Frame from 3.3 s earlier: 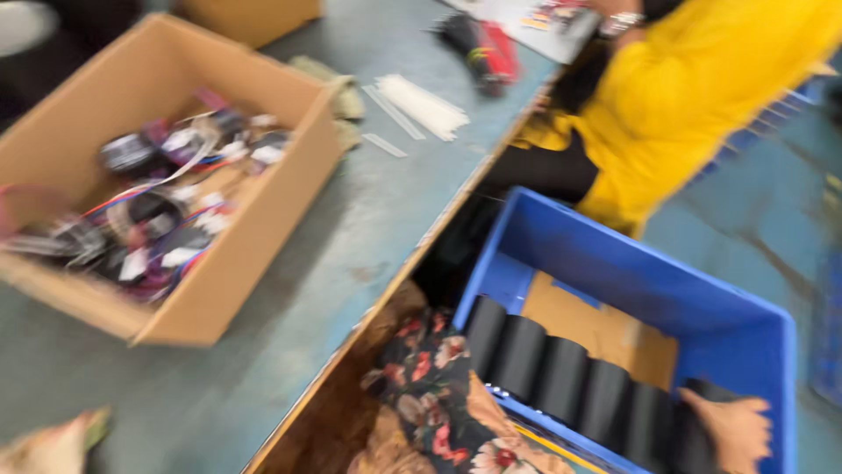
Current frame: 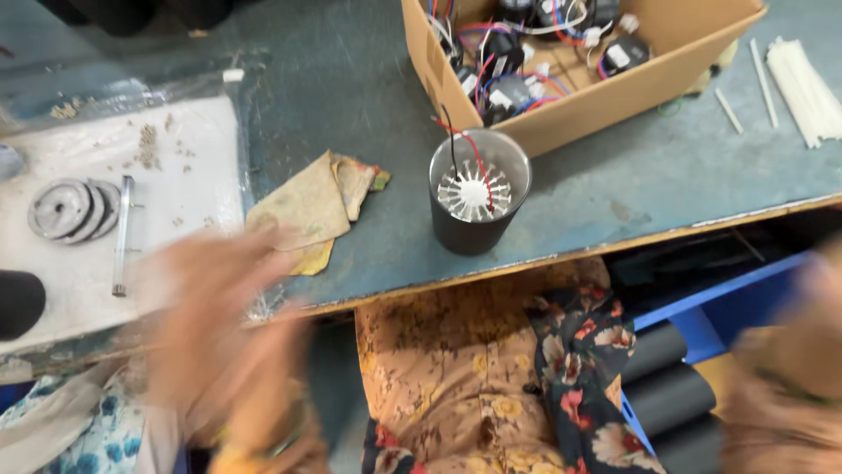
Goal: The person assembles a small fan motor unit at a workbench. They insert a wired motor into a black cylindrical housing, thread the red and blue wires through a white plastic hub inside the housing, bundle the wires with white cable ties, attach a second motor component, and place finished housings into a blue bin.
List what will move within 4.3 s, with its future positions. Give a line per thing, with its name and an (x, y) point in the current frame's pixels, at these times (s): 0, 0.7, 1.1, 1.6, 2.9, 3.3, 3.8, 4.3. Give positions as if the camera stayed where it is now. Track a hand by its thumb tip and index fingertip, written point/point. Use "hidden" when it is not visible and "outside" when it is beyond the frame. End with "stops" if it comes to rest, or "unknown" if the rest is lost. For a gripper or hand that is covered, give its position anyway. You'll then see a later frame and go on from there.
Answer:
thin white sleeve tube: hidden hidden hidden hidden hidden (819, 85) outside outside
left hand: (330, 295)/(307, 260) (478, 184)/(491, 164) (493, 191)/(502, 169) (496, 186)/(495, 154) (497, 186)/(496, 157) (497, 186)/(497, 158) (499, 185)/(501, 154) (502, 181)/(502, 142)
right hand: (795, 214)/(806, 200) (701, 130)/(693, 135) (756, 102)/(762, 95) (821, 105)/(828, 104) (797, 117)/(790, 106) (825, 120)/(831, 114) (807, 120)/(809, 113) outside

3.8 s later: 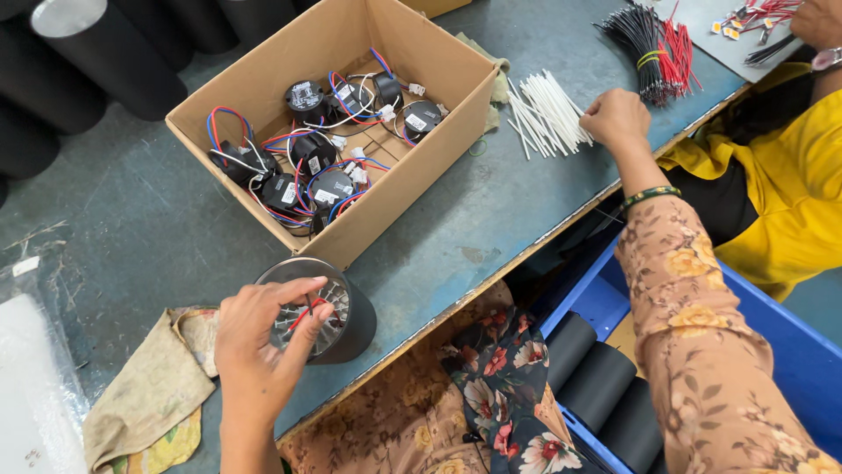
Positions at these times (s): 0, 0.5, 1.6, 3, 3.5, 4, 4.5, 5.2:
thin white sleeve tube: (592, 77) (602, 60) (457, 181) (421, 169) (416, 194) (402, 233) (355, 258) (300, 301)
thin white sleeve tube: hidden (608, 63) (457, 169) (418, 156) (412, 182) (398, 235) (356, 255) (420, 238)
left hand: (329, 311)/(317, 283) (328, 309)/(309, 274) (325, 312)/(322, 308) (329, 320)/(322, 317) (333, 315)/(326, 310) (324, 339)/(314, 306) (333, 327)/(311, 286) (324, 324)/(305, 318)
right hand: (588, 119)/(588, 113) (608, 96)/(606, 89) (411, 245)/(408, 228) (378, 243)/(378, 222) (370, 261)/(369, 242) (349, 292)/(347, 277) (343, 302)/(340, 292) (401, 281)/(397, 273)

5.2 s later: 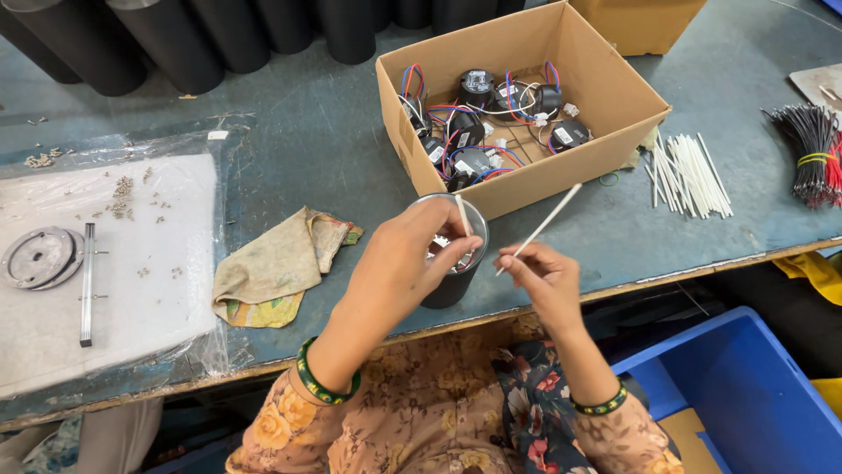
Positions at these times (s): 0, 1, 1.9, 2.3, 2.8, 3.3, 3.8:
thin white sleeve tube: (463, 219) (487, 206) (471, 224) (473, 223) stops
thin white sleeve tube: (539, 229) (535, 238) (537, 239) (538, 239) (537, 239) (565, 246) (595, 156)
left hand: (476, 244)/(461, 234) (473, 247)/(473, 225) (474, 237)/(484, 220) (489, 247)/(462, 231) (486, 249)/(462, 237) (413, 213)/(410, 196) (435, 200)/(446, 187)
right hand: (506, 259)/(504, 252) (509, 268)/(505, 261) (509, 268)/(506, 261) (509, 268)/(507, 261) (509, 268)/(506, 260) (523, 260)/(516, 256) (519, 171)/(509, 163)

